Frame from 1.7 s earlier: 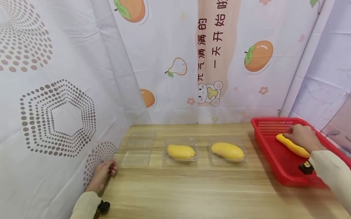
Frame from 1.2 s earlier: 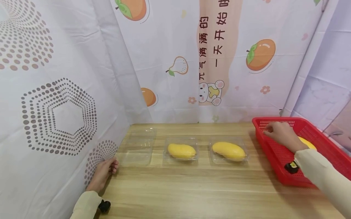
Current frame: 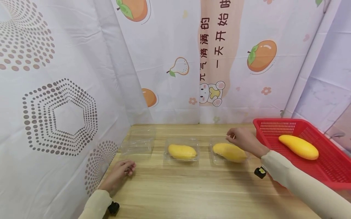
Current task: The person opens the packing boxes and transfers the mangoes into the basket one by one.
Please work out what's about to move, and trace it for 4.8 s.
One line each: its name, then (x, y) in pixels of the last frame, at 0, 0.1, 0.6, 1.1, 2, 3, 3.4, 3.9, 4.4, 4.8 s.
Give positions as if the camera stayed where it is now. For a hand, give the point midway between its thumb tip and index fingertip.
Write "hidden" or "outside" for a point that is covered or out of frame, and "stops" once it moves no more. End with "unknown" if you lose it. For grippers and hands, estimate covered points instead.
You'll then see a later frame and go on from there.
left hand: (132, 165) (134, 165) (143, 167) (149, 167) (155, 166) (160, 165) (161, 165) stops
right hand: (227, 139) (224, 139) (209, 144) (195, 150) (178, 161) (167, 161) (169, 165) (167, 163) stops

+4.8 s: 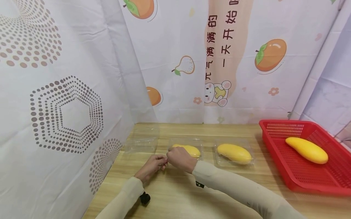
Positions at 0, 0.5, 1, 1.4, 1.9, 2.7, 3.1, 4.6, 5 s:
right hand: (169, 161) (168, 160) (167, 160) (168, 161) (170, 159) (183, 160) (189, 160) (191, 155) (191, 149)

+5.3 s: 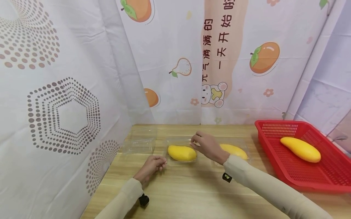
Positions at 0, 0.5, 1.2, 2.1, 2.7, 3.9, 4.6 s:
right hand: (190, 146) (195, 140) (197, 134) (195, 129) (195, 132) (198, 142) (199, 144)

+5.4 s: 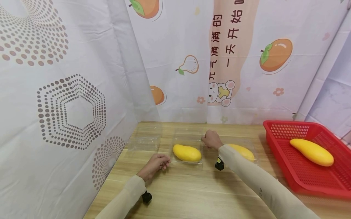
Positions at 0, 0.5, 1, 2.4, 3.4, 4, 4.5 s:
yellow mango: (187, 153) (187, 153) (187, 153) (186, 153) (187, 147) (189, 145) (191, 144)
right hand: (204, 143) (205, 140) (195, 143) (190, 157) (192, 150) (193, 148) (195, 147)

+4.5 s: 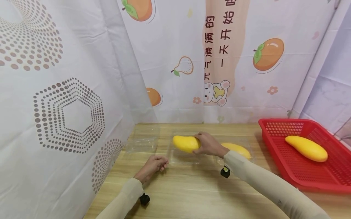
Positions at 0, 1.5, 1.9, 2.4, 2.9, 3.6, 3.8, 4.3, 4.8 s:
yellow mango: (187, 144) (198, 137) (202, 135) (207, 134) (214, 131) (223, 129) (227, 128) (235, 127) (243, 126)
right hand: (191, 147) (203, 140) (207, 139) (212, 138) (218, 136) (228, 134) (232, 133) (240, 133) (248, 132)

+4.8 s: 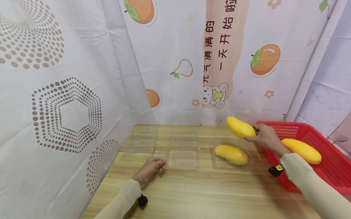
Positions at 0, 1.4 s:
yellow mango: (241, 128) (265, 130)
right hand: (246, 134) (271, 136)

